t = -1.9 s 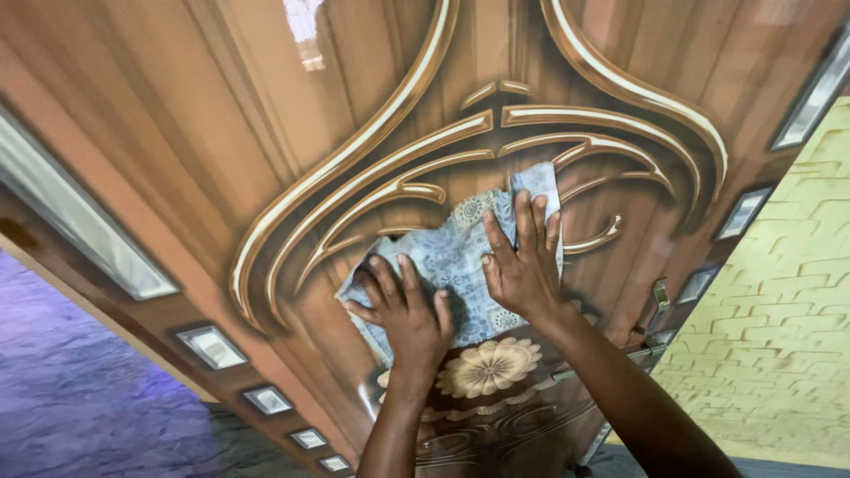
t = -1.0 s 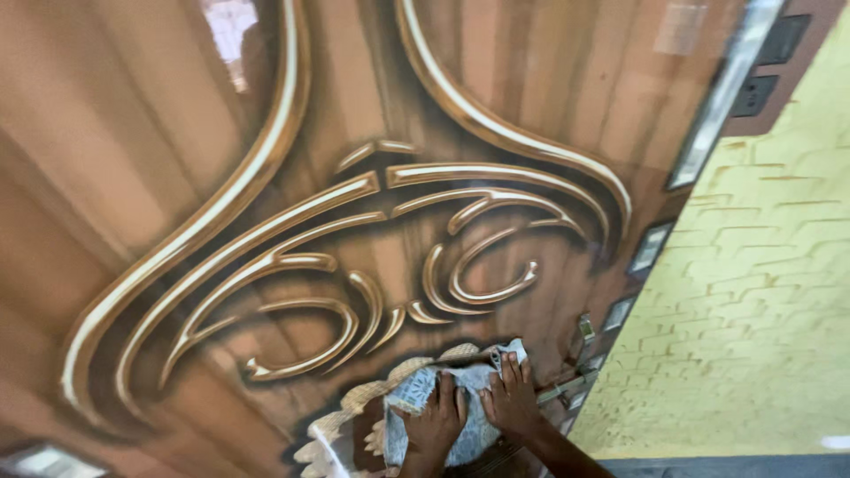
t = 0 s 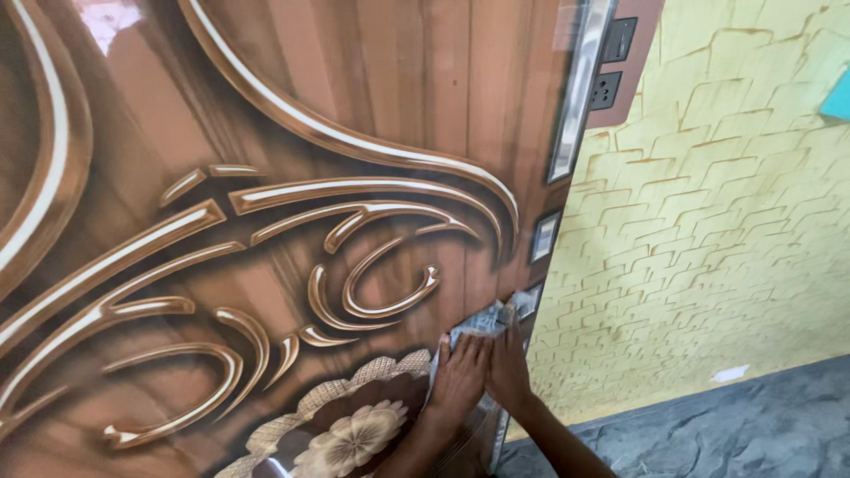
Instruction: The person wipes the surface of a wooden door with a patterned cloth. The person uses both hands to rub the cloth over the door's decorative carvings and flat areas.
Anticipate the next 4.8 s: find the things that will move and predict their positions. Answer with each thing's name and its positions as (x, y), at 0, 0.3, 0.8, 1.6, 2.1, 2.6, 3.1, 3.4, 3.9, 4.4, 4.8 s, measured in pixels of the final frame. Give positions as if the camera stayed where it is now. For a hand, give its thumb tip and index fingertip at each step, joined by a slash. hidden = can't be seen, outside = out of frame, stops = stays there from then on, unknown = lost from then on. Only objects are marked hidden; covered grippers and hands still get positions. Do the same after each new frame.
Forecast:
blue patterned cloth: (481, 332) (484, 361) (499, 328) (493, 361) (460, 396) (394, 441) (252, 438) (213, 428) (265, 468) outside outside
left hand: (483, 363)/(486, 334) (493, 393)/(500, 357) (496, 362)/(492, 333) (482, 398)/(490, 369) (449, 437)/(452, 405) outside/(367, 447) (235, 472)/(159, 473) (210, 448)/(113, 461) (255, 472)/(228, 459) outside outside
right hand: (484, 348)/(498, 323) (493, 381)/(504, 355) (507, 345)/(524, 323) (493, 366)/(504, 342) (465, 404)/(471, 386) (403, 467)/(405, 439) (300, 428)/(289, 395) (247, 421)/(232, 392) (284, 464)/(261, 447) outside/(235, 476) outside

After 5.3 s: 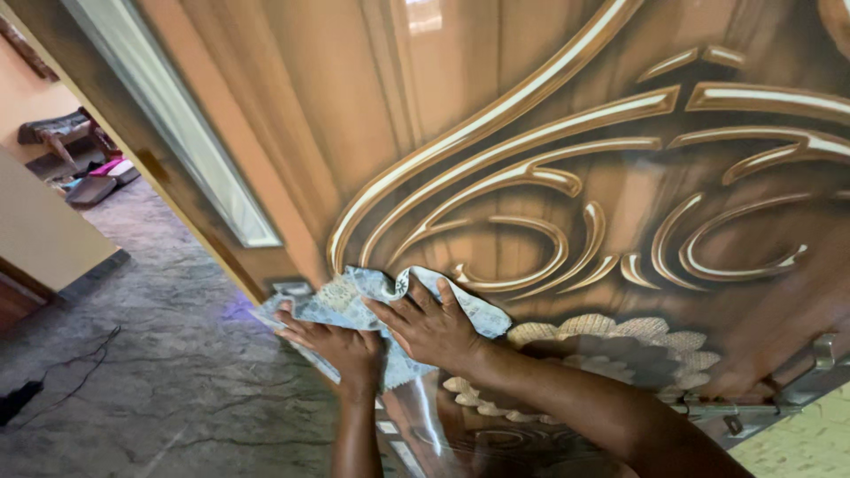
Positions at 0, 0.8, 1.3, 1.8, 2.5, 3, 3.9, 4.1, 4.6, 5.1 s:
blue patterned cloth: (382, 319) (451, 401) (481, 361) (553, 279) (604, 366) (607, 373) (773, 299) (765, 310) (709, 348) (728, 339)
left hand: (360, 312)/(306, 310) (449, 391)/(427, 374) (480, 360)/(438, 349) (544, 283)/(507, 255) (598, 356)/(599, 329) (607, 371)/(612, 344) (789, 301)/(817, 260) (785, 321)/(811, 282) (737, 363)/(759, 331) (739, 364)/(759, 332)
right hand: (387, 321)/(366, 295) (469, 401)/(449, 381) (499, 369)/(494, 345) (576, 279)/(595, 245) (618, 368)/(644, 346) (621, 383)/(659, 359) (786, 299)/outside (768, 323)/(828, 309) (709, 364)/(748, 351) (734, 356)/(779, 344)

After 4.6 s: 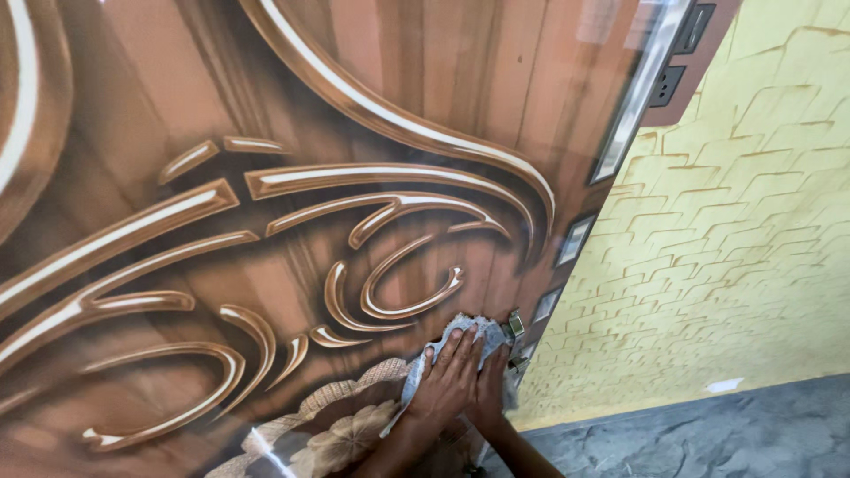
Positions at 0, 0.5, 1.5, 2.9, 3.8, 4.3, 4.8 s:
blue patterned cloth: (458, 358) (467, 347) (514, 354) (459, 409) (301, 448) outside outside
left hand: (473, 369)/(476, 335) (474, 370)/(477, 336) (514, 370)/(517, 343) (454, 439)/(460, 405) (278, 476)/(250, 455) outside outside
right hand: (470, 368)/(493, 344) (479, 357)/(505, 331) (536, 373)/(564, 344) (472, 419)/(486, 383) (331, 435)/(325, 394) (261, 469)/(244, 429) outside/(181, 431)

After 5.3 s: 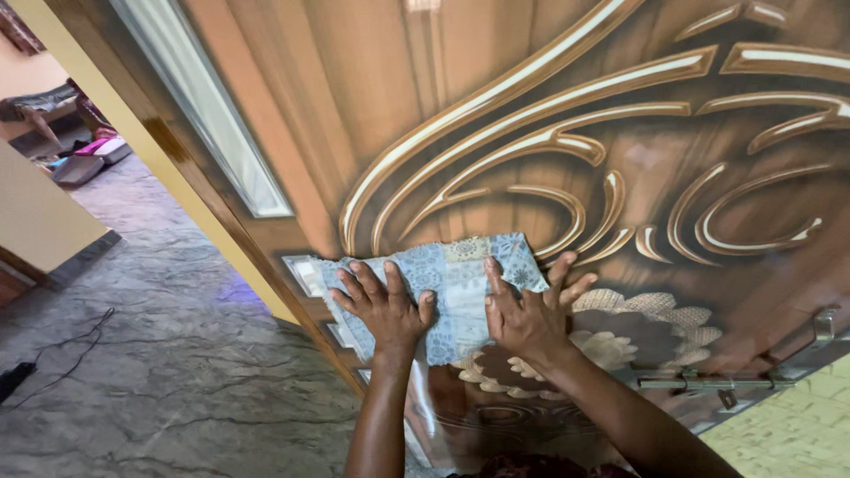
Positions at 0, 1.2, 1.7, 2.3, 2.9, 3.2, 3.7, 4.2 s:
blue patterned cloth: (432, 295) (431, 322) (443, 338) (442, 364) (430, 395) (427, 413) (424, 358) (503, 312)
left hand: (427, 291)/(386, 263) (425, 300)/(385, 277) (427, 312)/(392, 290) (432, 340)/(400, 322) (427, 372)/(405, 359) (422, 389)/(408, 370) (418, 348)/(396, 329) (505, 305)/(473, 267)
right hand: (488, 296)/(484, 259) (451, 318)/(442, 282) (466, 332)/(437, 322) (475, 356)/(445, 340) (466, 385)/(438, 372) (467, 414)/(452, 388) (453, 378)/(457, 354) (550, 327)/(555, 305)

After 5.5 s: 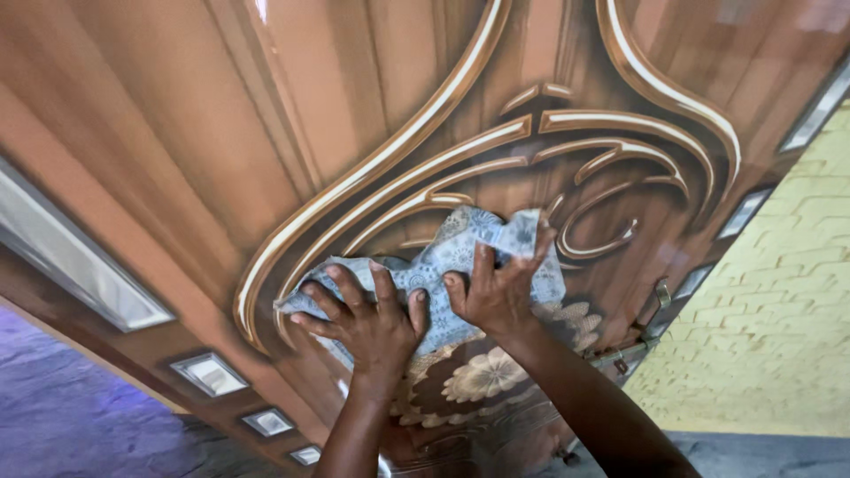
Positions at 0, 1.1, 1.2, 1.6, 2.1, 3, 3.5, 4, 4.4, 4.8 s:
blue patterned cloth: (432, 283) (494, 358) (496, 365) (509, 392) (541, 403) (585, 392) (585, 402) (598, 400) (598, 400) (618, 400)
left hand: (417, 293)/(373, 266) (473, 345)/(451, 325) (478, 355)/(457, 336) (496, 389)/(485, 363) (523, 410)/(528, 378) (572, 401)/(577, 375) (566, 402)/(574, 375) (573, 403)/(579, 373) (572, 405)/(576, 374) (611, 420)/(596, 385)
right hand: (454, 275)/(482, 241) (488, 342)/(496, 325) (490, 352)/(498, 339) (508, 394)/(506, 373) (549, 405)/(541, 390) (586, 402)/(597, 369) (601, 407)/(597, 381) (615, 373)/(621, 354) (612, 380)/(616, 358) (644, 384)/(647, 366)

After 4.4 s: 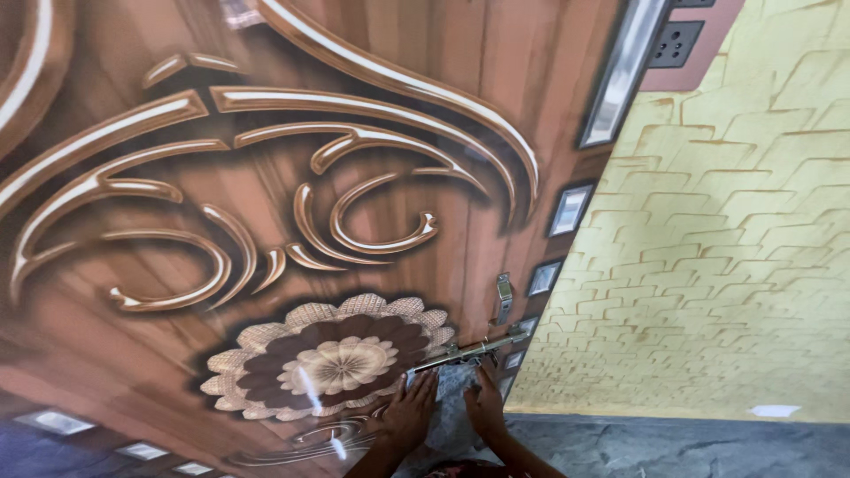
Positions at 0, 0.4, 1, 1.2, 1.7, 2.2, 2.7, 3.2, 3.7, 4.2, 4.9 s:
blue patterned cloth: (452, 405) (471, 404) (463, 409) (453, 402) (466, 318) (405, 306) (430, 281) (386, 239) (367, 182) (449, 156) (480, 267)
left hand: (425, 411)/(434, 378) (464, 426)/(455, 389) (464, 417)/(458, 395) (444, 417)/(429, 407) (464, 386)/(432, 337) (433, 307)/(400, 264) (414, 287)/(403, 240) (489, 389)/(500, 358) (407, 200)/(373, 142) (471, 174)/(469, 119) (501, 274)/(508, 253)
right hand: (466, 384)/(476, 360) (496, 387)/(504, 368) (477, 400)/(474, 390) (474, 402)/(465, 386) (474, 351)/(497, 318) (428, 290)/(448, 246) (431, 316)/(433, 281) (377, 243)/(359, 195) (413, 162)/(419, 100) (494, 147)/(543, 83) (498, 273)/(538, 260)

